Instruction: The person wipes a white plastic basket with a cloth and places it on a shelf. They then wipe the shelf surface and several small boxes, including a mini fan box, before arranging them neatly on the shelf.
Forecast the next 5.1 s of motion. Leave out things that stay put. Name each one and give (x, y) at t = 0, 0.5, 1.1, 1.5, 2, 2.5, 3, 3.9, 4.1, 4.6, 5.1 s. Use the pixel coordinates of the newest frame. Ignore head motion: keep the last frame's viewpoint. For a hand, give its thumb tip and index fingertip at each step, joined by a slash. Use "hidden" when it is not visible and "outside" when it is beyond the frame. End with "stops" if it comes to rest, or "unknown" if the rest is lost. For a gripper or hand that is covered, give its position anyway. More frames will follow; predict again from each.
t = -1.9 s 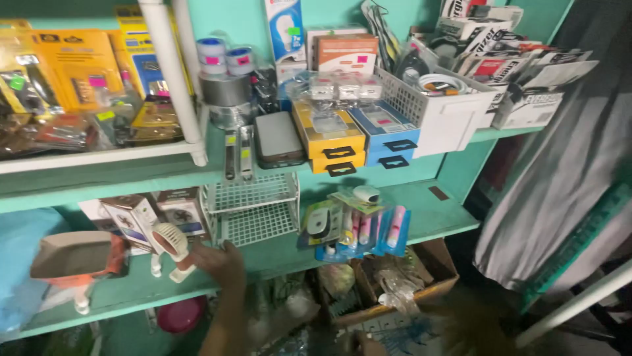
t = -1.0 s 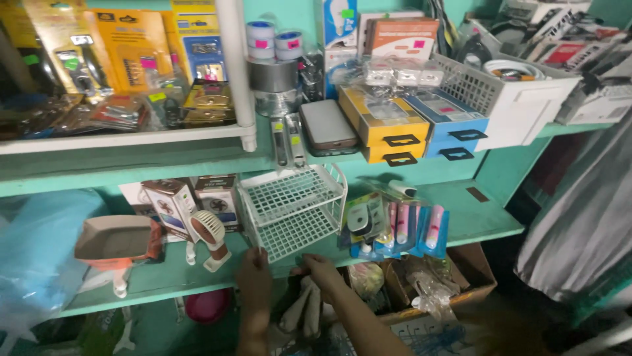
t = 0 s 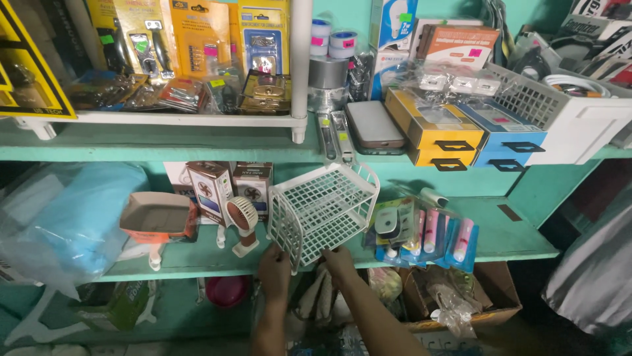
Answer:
white two-tier plastic basket: (322, 212) (319, 214) (315, 215) (318, 211) (319, 214) (319, 214) (318, 215) (321, 213) (315, 211) (307, 215) (347, 245)
beige wiping cloth: (318, 295) (322, 294) (322, 299) (320, 291) (318, 291) (320, 295) (320, 296) (317, 303) (316, 303) (339, 304) (430, 324)
left hand: (285, 251)/(284, 247) (281, 242)/(281, 239) (280, 244)/(285, 244) (279, 247)/(278, 238) (284, 250)/(281, 238) (282, 242)/(285, 243) (287, 241)/(285, 239) (294, 244)/(294, 238) (290, 244)/(289, 241) (285, 252)/(287, 248) (310, 277)/(313, 272)
right hand: (322, 249)/(321, 249) (324, 244)/(322, 246) (317, 253)/(316, 254) (324, 245)/(329, 232) (325, 247)/(341, 228) (321, 249)/(316, 240) (319, 249)/(316, 240) (303, 259)/(310, 236) (302, 259)/(314, 238) (348, 253)/(343, 252) (439, 261)/(420, 260)

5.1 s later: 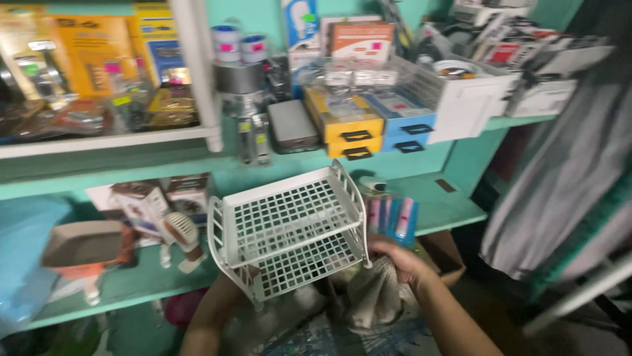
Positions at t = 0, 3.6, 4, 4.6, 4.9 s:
white two-tier plastic basket: (290, 235) (415, 276) (422, 247) (455, 253) (470, 251)
beige wiping cloth: (373, 295) (575, 349) (523, 350) (536, 338) (527, 331)
right hand: (375, 236)/(360, 238) (538, 273)/(511, 248) (554, 248)/(537, 225) outside/(562, 336) (532, 335)/(518, 327)

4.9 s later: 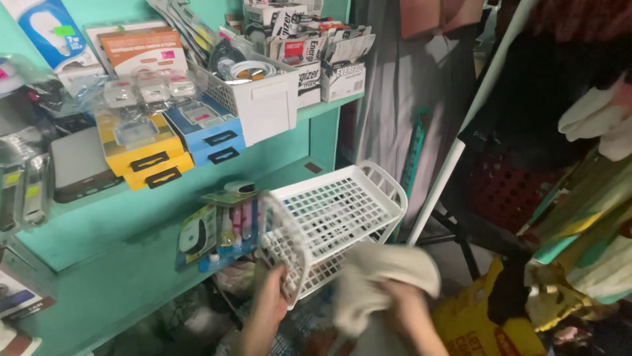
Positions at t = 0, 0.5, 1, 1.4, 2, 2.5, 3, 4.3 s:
white two-tier plastic basket: (329, 227) (354, 239) (334, 223) (337, 225) (330, 212) (335, 227) (346, 261) (350, 229)
beige wiping cloth: (380, 279) (347, 284) (308, 290) (316, 288) (331, 286) (413, 254) (383, 244) (330, 220)
left hand: (285, 265)/(283, 254) (310, 274)/(291, 239) (281, 259)/(285, 240) (286, 260)/(278, 235) (290, 250)/(287, 234) (287, 263)/(283, 243) (303, 281)/(295, 246) (316, 261)/(292, 236)
right hand: (383, 281)/(375, 278) (305, 274)/(303, 254) (300, 282)/(293, 259) (326, 244)/(326, 227) (333, 263)/(341, 248) (435, 240)/(432, 215) (366, 225)/(375, 211) (335, 255)/(328, 238)

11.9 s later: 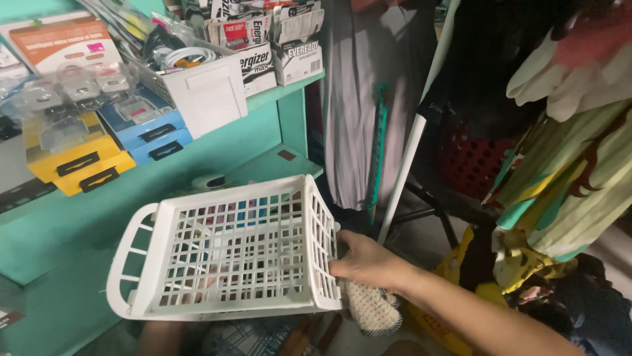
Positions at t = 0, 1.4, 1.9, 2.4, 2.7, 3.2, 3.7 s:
white two-tier plastic basket: (232, 252) (313, 228) (343, 214) (301, 178) (273, 163) (265, 149) (256, 152)
beige wiping cloth: (371, 305) (367, 279) (386, 266) (358, 216) (337, 198) (327, 185) (309, 187)
right hand: (329, 270)/(330, 249) (358, 246)/(347, 259) (383, 233)/(369, 247) (349, 185)/(344, 191) (328, 171)/(323, 175) (327, 165)/(323, 153) (302, 169)/(305, 168)

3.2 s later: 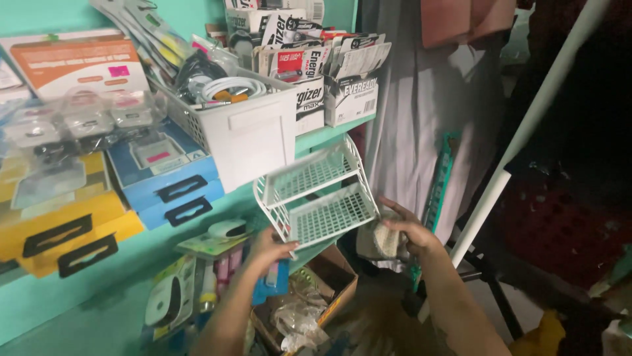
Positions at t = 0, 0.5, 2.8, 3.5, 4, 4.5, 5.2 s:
white two-tier plastic basket: (316, 196) (301, 195) (295, 193) stops
beige wiping cloth: (383, 240) (352, 235) hidden (308, 291) (316, 252) (305, 352) (326, 310)
white adapter in yellow blister pack: (217, 237) (217, 237) (215, 227) (233, 254) (286, 282) (291, 258) (332, 252)
left hand: (297, 244)/(291, 229) (286, 244)/(275, 230) (201, 222)/(190, 222) (180, 266)/(206, 249) (243, 269)/(261, 262) (258, 272)/(262, 250) (321, 282)/(316, 270)
right hand: (385, 217)/(377, 200) (346, 213)/(348, 211) unknown

